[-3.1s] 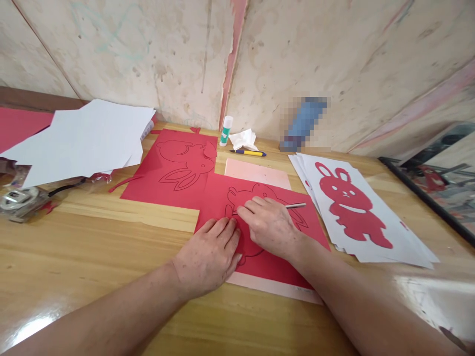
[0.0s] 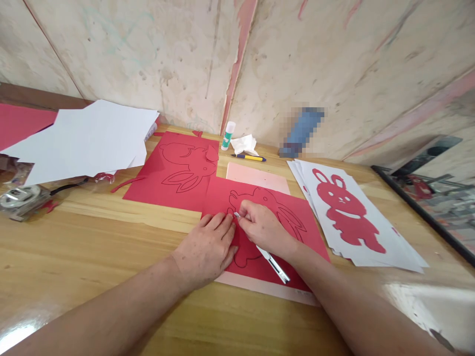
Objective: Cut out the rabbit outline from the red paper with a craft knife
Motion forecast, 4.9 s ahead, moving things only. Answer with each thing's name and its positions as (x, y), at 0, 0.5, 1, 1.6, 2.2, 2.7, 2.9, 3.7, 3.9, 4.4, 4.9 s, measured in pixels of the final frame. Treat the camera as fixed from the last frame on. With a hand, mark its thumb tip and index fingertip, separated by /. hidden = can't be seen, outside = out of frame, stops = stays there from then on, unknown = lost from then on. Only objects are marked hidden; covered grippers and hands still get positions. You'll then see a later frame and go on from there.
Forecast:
silver craft knife: (261, 250) (263, 251) (264, 253) (264, 255) (263, 254) (268, 254) (267, 247) (266, 237) stops

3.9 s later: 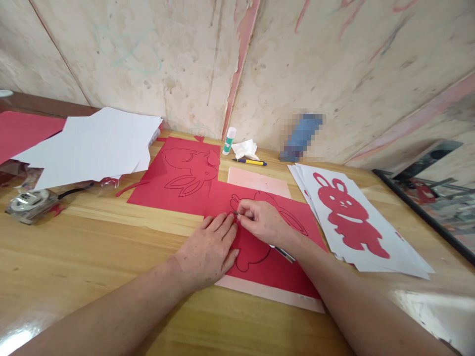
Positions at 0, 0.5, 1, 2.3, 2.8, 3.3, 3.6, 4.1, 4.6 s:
silver craft knife: (267, 241) (265, 240) (266, 241) (268, 244) (269, 213) stops
left hand: (238, 249)/(239, 225) (238, 250)/(238, 225) (238, 250)/(238, 225) (229, 238)/(234, 227) (231, 242)/(238, 230) stops

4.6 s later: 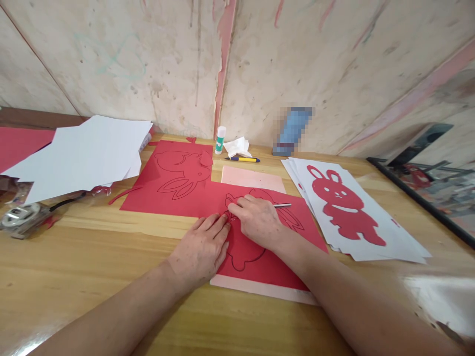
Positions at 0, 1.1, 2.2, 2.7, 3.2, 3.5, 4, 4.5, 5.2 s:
silver craft knife: (261, 209) (264, 214) (250, 246) (251, 246) (251, 247) (250, 246) (251, 251) (251, 254) (254, 256)
left hand: (228, 242)/(231, 226) (228, 242)/(231, 226) (222, 237)/(229, 234) (223, 238)/(228, 234) (223, 239)/(227, 236) (223, 239)/(227, 235) (223, 239)/(226, 238) (222, 240)/(225, 237) (223, 239)/(224, 241)
right hand: (242, 213)/(232, 212) (246, 214)/(236, 214) (232, 217)/(232, 223) (233, 217)/(232, 223) (232, 217)/(231, 224) (231, 216)/(232, 224) (233, 221)/(233, 227) (233, 222)/(234, 229) (232, 224)/(234, 231)

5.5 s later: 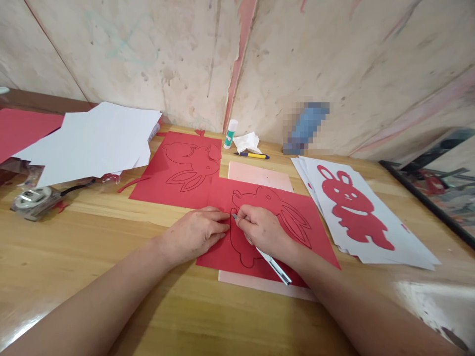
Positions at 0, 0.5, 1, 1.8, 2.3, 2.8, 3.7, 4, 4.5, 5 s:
silver craft knife: (261, 251) (261, 252) (263, 250) (252, 256) (253, 258) (254, 260) (255, 264) (257, 264) (265, 262) (284, 258)
left hand: (227, 232)/(232, 235) (226, 230)/(232, 234) (226, 229)/(231, 235) (223, 230)/(229, 234) (223, 231)/(229, 234) (223, 230)/(229, 233) (223, 229)/(229, 232) (223, 230)/(229, 232) (223, 230)/(229, 230) (216, 212)/(207, 201)

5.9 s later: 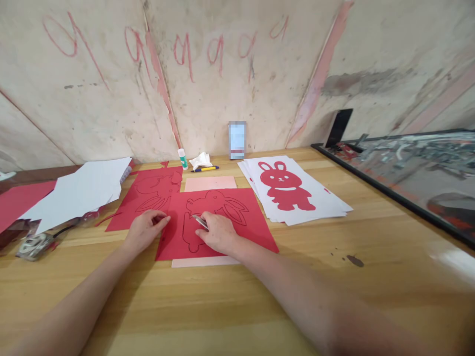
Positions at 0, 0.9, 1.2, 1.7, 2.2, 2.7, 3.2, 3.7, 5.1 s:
silver craft knife: (205, 224) (203, 225) (204, 224) (204, 223) (204, 224) (203, 226) (195, 233) stops
left hand: (170, 218)/(167, 219) (179, 215)/(173, 209) (179, 203)/(169, 197) (186, 198)/(179, 189) (189, 195)/(182, 191) (185, 215)/(185, 209) stops
right hand: (196, 231)/(202, 226) (197, 232)/(201, 226) (198, 232)/(202, 227) (199, 232)/(202, 227) (199, 231)/(202, 228) (198, 232)/(199, 225) (188, 234)/(187, 221) stops

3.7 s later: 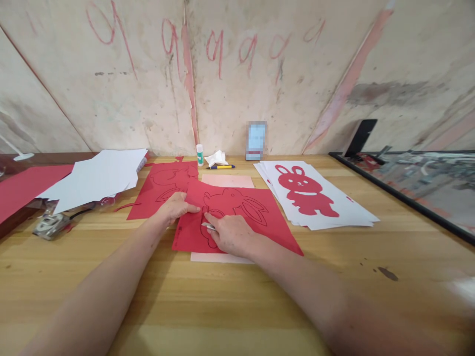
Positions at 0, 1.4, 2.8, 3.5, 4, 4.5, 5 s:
silver craft knife: (215, 228) (214, 228) (255, 197) (270, 191) (272, 190) (287, 200) (285, 201)
red paper sheet with rabbit outline: (232, 217) (231, 215) (232, 216) (229, 214) (227, 218) (230, 222) (229, 231)
left hand: (204, 210)/(203, 202) (205, 208)/(203, 204) (205, 205)/(203, 202) (201, 205)/(201, 201) (199, 205)/(200, 200) (199, 202)/(199, 199) (202, 200)/(200, 194)
right hand: (208, 228)/(206, 215) (207, 227)/(206, 212) (247, 198)/(248, 198) (259, 196)/(263, 190) (260, 197)/(263, 197) (268, 202)/(273, 199) (269, 205)/(273, 202)

